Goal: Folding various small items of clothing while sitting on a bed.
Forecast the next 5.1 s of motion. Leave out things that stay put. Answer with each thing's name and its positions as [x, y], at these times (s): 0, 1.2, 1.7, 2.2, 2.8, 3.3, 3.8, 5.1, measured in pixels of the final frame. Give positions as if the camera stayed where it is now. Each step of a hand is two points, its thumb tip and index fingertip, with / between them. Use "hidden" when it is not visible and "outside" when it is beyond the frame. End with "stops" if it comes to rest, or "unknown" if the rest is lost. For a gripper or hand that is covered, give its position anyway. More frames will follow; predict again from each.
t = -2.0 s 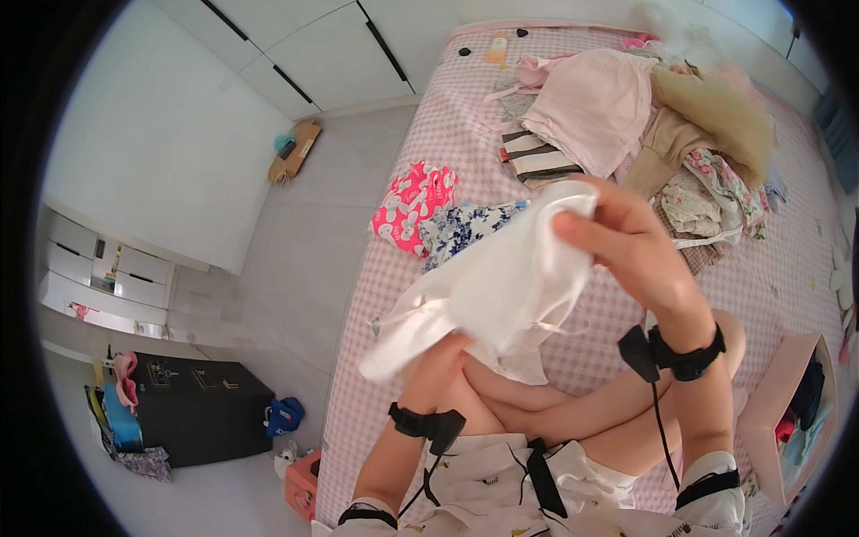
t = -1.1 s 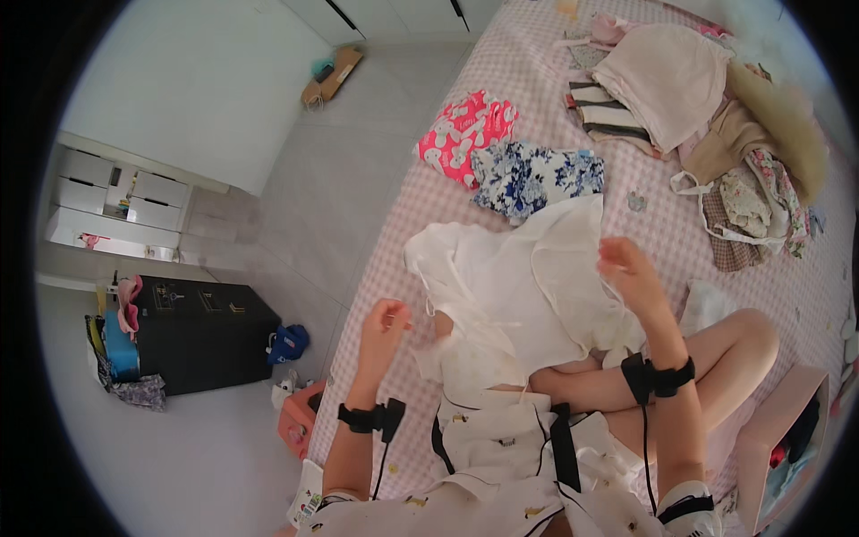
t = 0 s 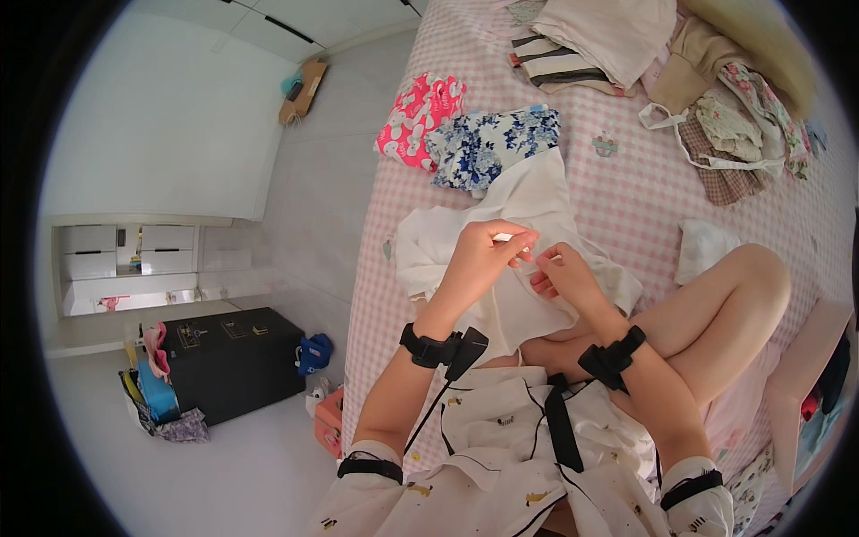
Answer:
white baby wrap top with ties: [517, 275] [519, 280] [517, 283] [518, 286] [518, 236] [509, 230] [504, 274] [491, 272]
left hand: [529, 237]/[533, 236] [525, 210]/[535, 215] [526, 254]/[533, 249] [524, 271]/[517, 269] [505, 263]/[499, 270] [501, 261]/[496, 266] [497, 256]/[497, 258] [438, 364]/[432, 351]
right hand: [534, 258]/[541, 264] [514, 259]/[508, 249] [529, 241]/[527, 247] [526, 246]/[535, 239] [507, 275]/[508, 267] [517, 269]/[511, 256] [515, 264]/[512, 259] [525, 264]/[523, 252]

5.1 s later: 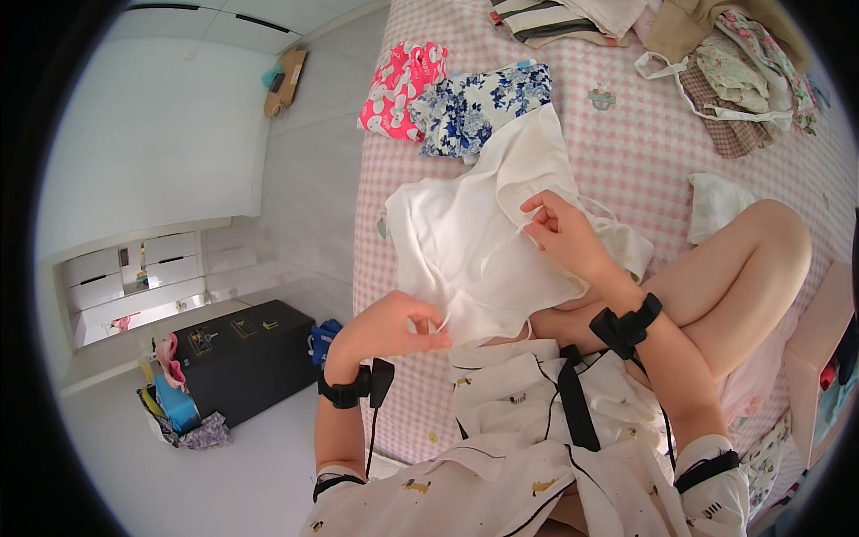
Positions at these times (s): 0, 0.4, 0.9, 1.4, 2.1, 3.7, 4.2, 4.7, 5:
white baby wrap top with ties: [490, 242] [489, 238] [487, 239] [534, 205] [500, 213] [495, 226] [489, 224] [509, 209] [490, 211]
left hand: [443, 344]/[436, 332] [485, 299]/[474, 288] [500, 304]/[495, 299] [526, 215]/[527, 217] [496, 255]/[492, 263] [452, 253]/[444, 252] [462, 243]/[449, 242] [494, 221]/[488, 206] [491, 258]/[495, 237]
right hand: [526, 230]/[523, 218] [523, 218]/[523, 223] [521, 217]/[518, 224] [501, 258]/[493, 258] [505, 254]/[507, 246] [525, 257]/[523, 249] [513, 240]/[511, 237] [493, 249]/[490, 250] [498, 244]/[502, 235]

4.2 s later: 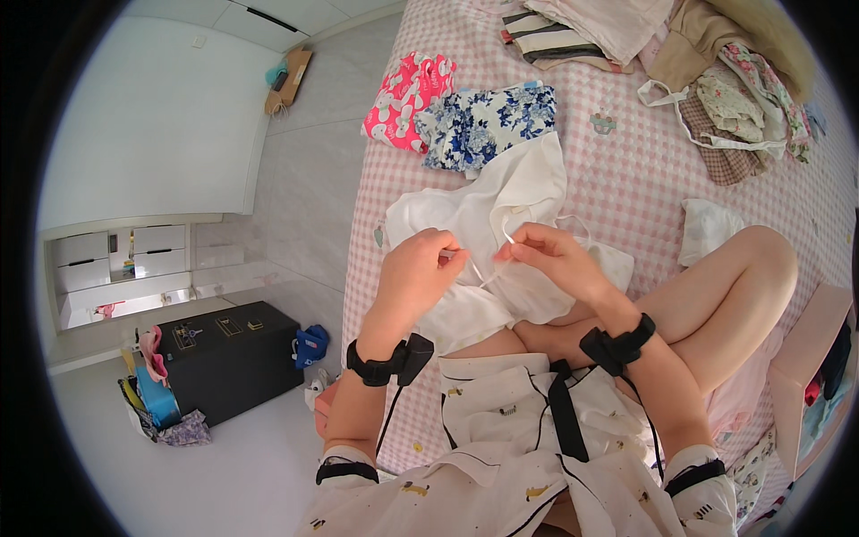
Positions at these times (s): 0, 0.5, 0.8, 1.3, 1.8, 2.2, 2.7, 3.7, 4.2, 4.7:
white baby wrap top with ties: [489, 239] [509, 225] [490, 226] [494, 229] [491, 228] [493, 229] [495, 235] [481, 254] [503, 247] [531, 261]
left hand: [461, 256]/[448, 254] [494, 236]/[489, 221] [488, 272]/[493, 251] [484, 277]/[478, 274] [483, 273]/[478, 270] [478, 271]/[476, 269] [454, 240]/[454, 233] [386, 221]/[386, 180] [484, 279]/[478, 264] [556, 223]/[561, 222]
right hand: [511, 256]/[509, 252] [490, 263]/[486, 264] [495, 258]/[499, 250] [494, 271]/[497, 268] [497, 270]/[496, 266] [493, 274]/[491, 267] [503, 299]/[499, 296] [522, 237]/[515, 233] [541, 223]/[540, 217] [576, 225]/[581, 221]

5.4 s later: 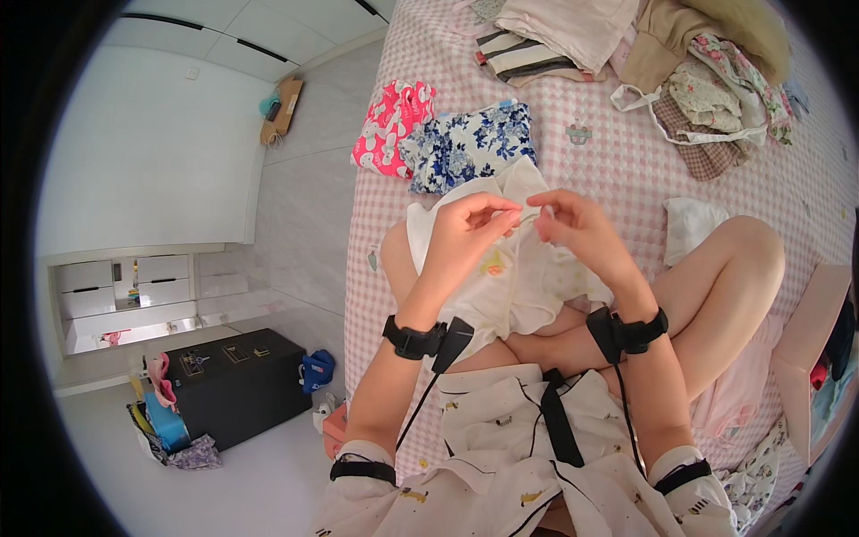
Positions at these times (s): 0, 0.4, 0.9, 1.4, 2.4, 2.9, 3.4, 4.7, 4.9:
white baby wrap top with ties: [510, 262] [511, 259] [498, 258] [507, 254] [510, 251] [506, 223] [510, 256] [507, 292] [506, 295]
left hand: [512, 212]/[516, 208] [511, 220]/[512, 199] [465, 209]/[466, 211] [500, 207]/[500, 210] [499, 215]/[501, 215] [533, 264]/[532, 244] [488, 238]/[493, 229] [538, 255]/[546, 260] [537, 261]/[546, 264]
right hand: [540, 214]/[532, 209] [541, 252]/[537, 257] [547, 295]/[550, 295] [547, 260]/[563, 254] [570, 183]/[564, 202] [566, 186]/[560, 205] [558, 199]/[554, 215] [542, 229]/[535, 248] [547, 233]/[541, 250]

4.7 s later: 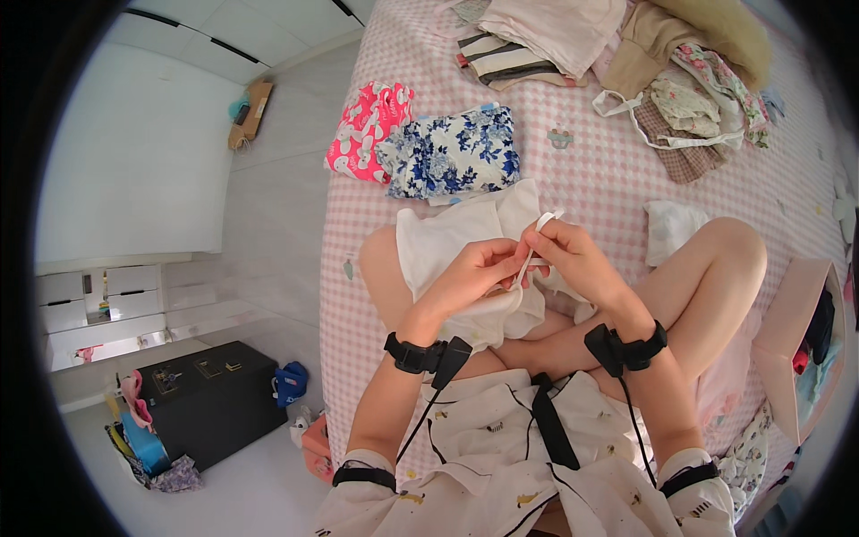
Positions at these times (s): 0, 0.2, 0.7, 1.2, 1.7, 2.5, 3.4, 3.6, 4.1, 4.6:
white baby wrap top with ties: [494, 298] [493, 301] [498, 299] [491, 297] [483, 280] [496, 283] [505, 296] [502, 292] [502, 290] [496, 273]
left hand: [524, 260]/[531, 265] [524, 266]/[531, 269] [508, 255]/[509, 266] [497, 247]/[500, 262] [473, 249]/[471, 255] [517, 207]/[520, 226] [514, 261]/[511, 259] [509, 261]/[508, 263] [503, 254]/[501, 254] [487, 226]/[480, 229]
right hand: [529, 234]/[521, 253] [533, 237]/[527, 255] [522, 265]/[527, 262] [529, 259]/[515, 256] [537, 254]/[538, 260] [514, 262]/[510, 261] [529, 260]/[526, 253] [533, 261]/[528, 253] [531, 266]/[522, 258] [548, 282]/[543, 281]

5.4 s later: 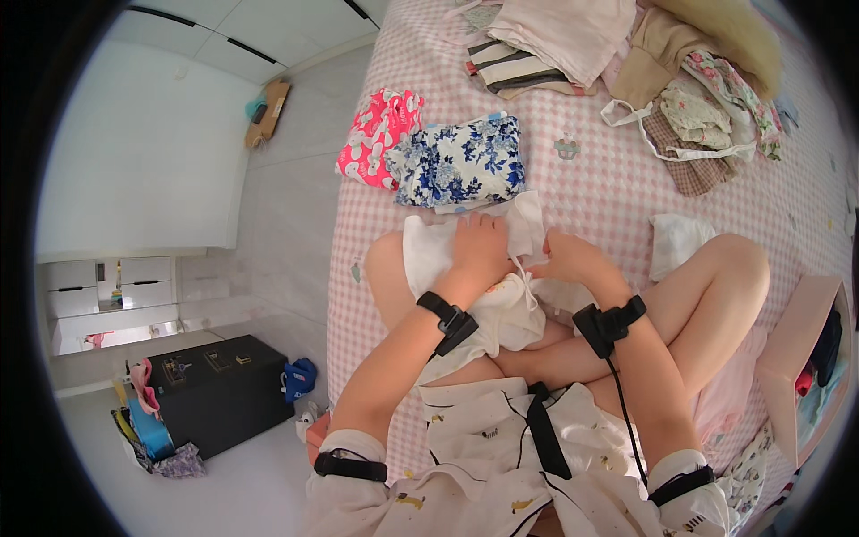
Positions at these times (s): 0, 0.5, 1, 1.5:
white baby wrap top with ties: [505, 285] [431, 273] [438, 118] [505, 207]
left hand: [508, 247]/[497, 227] [367, 214]/[369, 193] [311, 193]/[291, 152] [431, 342]/[423, 285]
right hand: [533, 272]/[551, 248] [511, 270]/[506, 253] [667, 15]/outside outside

